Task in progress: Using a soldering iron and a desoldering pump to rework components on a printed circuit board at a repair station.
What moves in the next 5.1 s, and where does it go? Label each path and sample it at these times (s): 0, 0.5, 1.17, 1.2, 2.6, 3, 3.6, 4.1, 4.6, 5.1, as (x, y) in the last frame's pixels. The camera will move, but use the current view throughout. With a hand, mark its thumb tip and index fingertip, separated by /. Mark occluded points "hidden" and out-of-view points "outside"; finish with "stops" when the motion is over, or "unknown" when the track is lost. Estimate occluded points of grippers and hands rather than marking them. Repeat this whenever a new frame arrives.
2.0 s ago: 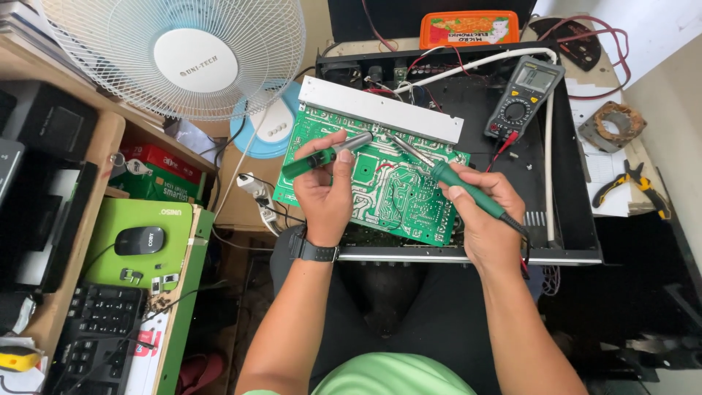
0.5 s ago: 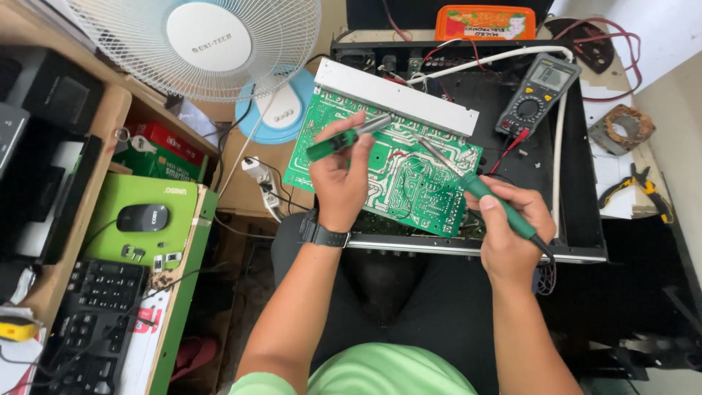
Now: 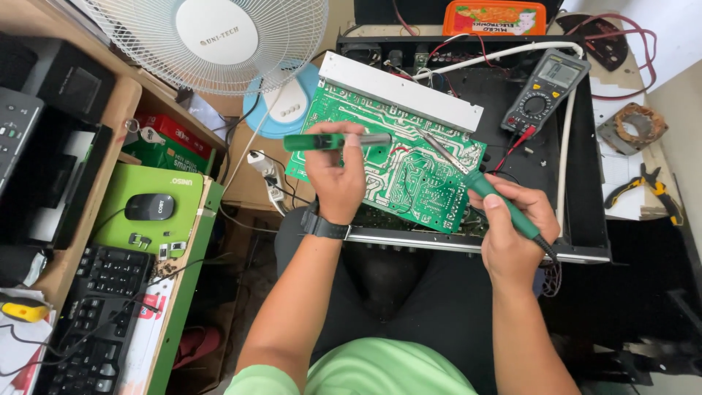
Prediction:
green and silver desoldering pump: (338, 140) (345, 141) (351, 156) (350, 157) (293, 179) (319, 178) (322, 179) stops
green-handled soldering iron: (480, 185) (481, 184) (493, 181) (493, 181) (474, 158) (466, 160) (464, 160) (465, 159) stops
left hand: (351, 135)/(342, 126) (357, 136)/(344, 130) (382, 152)/(376, 148) (380, 152)/(374, 147) (293, 184)/(286, 173) (329, 180)/(313, 170) (332, 182)/(316, 172) stops
right hand: (491, 194)/(496, 189) (491, 192)/(496, 187) (507, 189)/(507, 185) (509, 189)/(508, 185) (480, 168)/(489, 156) (470, 170)/(482, 160) (466, 170)/(479, 158) (467, 170)/(479, 158) (470, 167)/(480, 155) (478, 166)/(487, 154)

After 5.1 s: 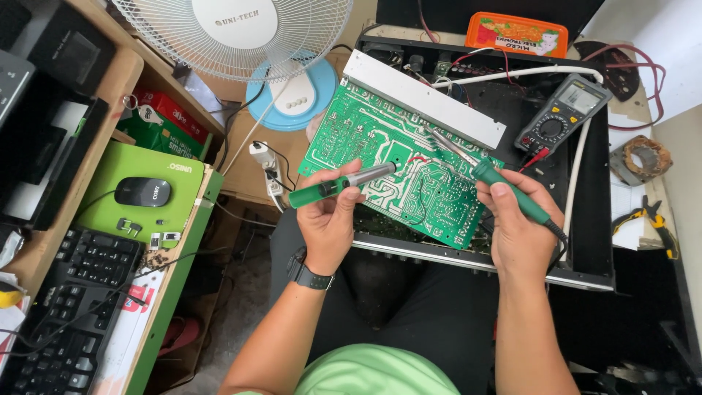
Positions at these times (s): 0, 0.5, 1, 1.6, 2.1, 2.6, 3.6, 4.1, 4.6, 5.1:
green and silver desoldering pump: (342, 183) (343, 184) (353, 173) (379, 134) stops
left hand: (355, 187)/(338, 175) (356, 189)/(339, 175) (369, 176)/(349, 162) (392, 139)/(379, 124) (393, 140)/(380, 124) (394, 141)/(379, 126) (391, 141)/(376, 126) stops
right hand: (495, 183)/(504, 173) (491, 183)/(500, 171) (491, 184)/(501, 171) (492, 182)/(501, 171) (490, 183)/(501, 172) (488, 184)/(499, 172) (500, 184)/(508, 173) (493, 183)/(502, 169) (497, 175)/(506, 162) (511, 178)/(516, 167)

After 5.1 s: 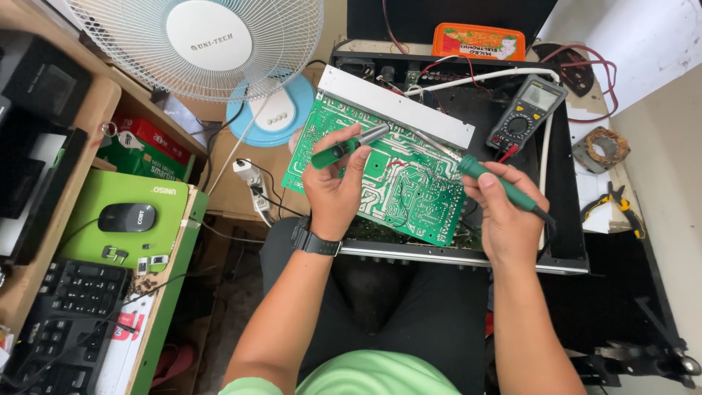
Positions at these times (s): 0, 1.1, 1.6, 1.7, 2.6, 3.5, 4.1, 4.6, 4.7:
green-handled soldering iron: (473, 168) (458, 174) (455, 174) (457, 175) (458, 175) (462, 170) (461, 170) (448, 182) (447, 182)
right hand: (483, 175)/(487, 164) (460, 185)/(470, 172) (457, 187)/(468, 173) (459, 187)/(469, 174) (460, 187)/(469, 173) (467, 178)/(474, 166) (463, 181)/(473, 167) (450, 198)/(460, 184) (450, 196)/(460, 183)

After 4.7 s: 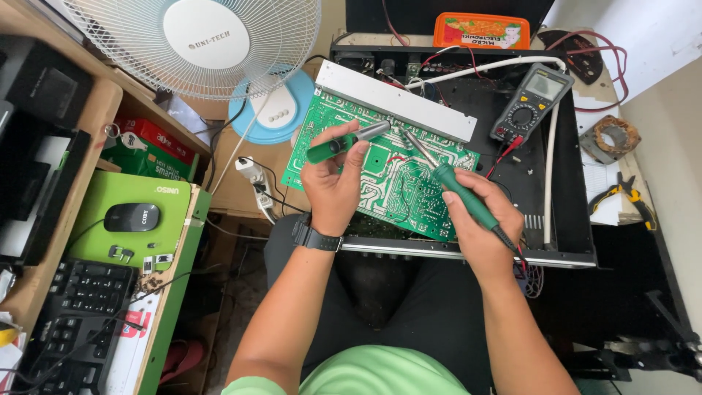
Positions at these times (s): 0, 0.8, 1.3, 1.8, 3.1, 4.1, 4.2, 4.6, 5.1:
green-handled soldering iron: (448, 178) (435, 183) (457, 174) (453, 174) (460, 155) (445, 180) (442, 181) (447, 181) (436, 185)
right hand: (450, 192)/(460, 178) (429, 202)/(437, 185) (458, 187)/(469, 172) (450, 186)/(462, 170) (461, 164)/(471, 150) (444, 193)/(451, 180) (440, 195)/(447, 182) (446, 194)/(455, 179) (432, 209)/(435, 189)

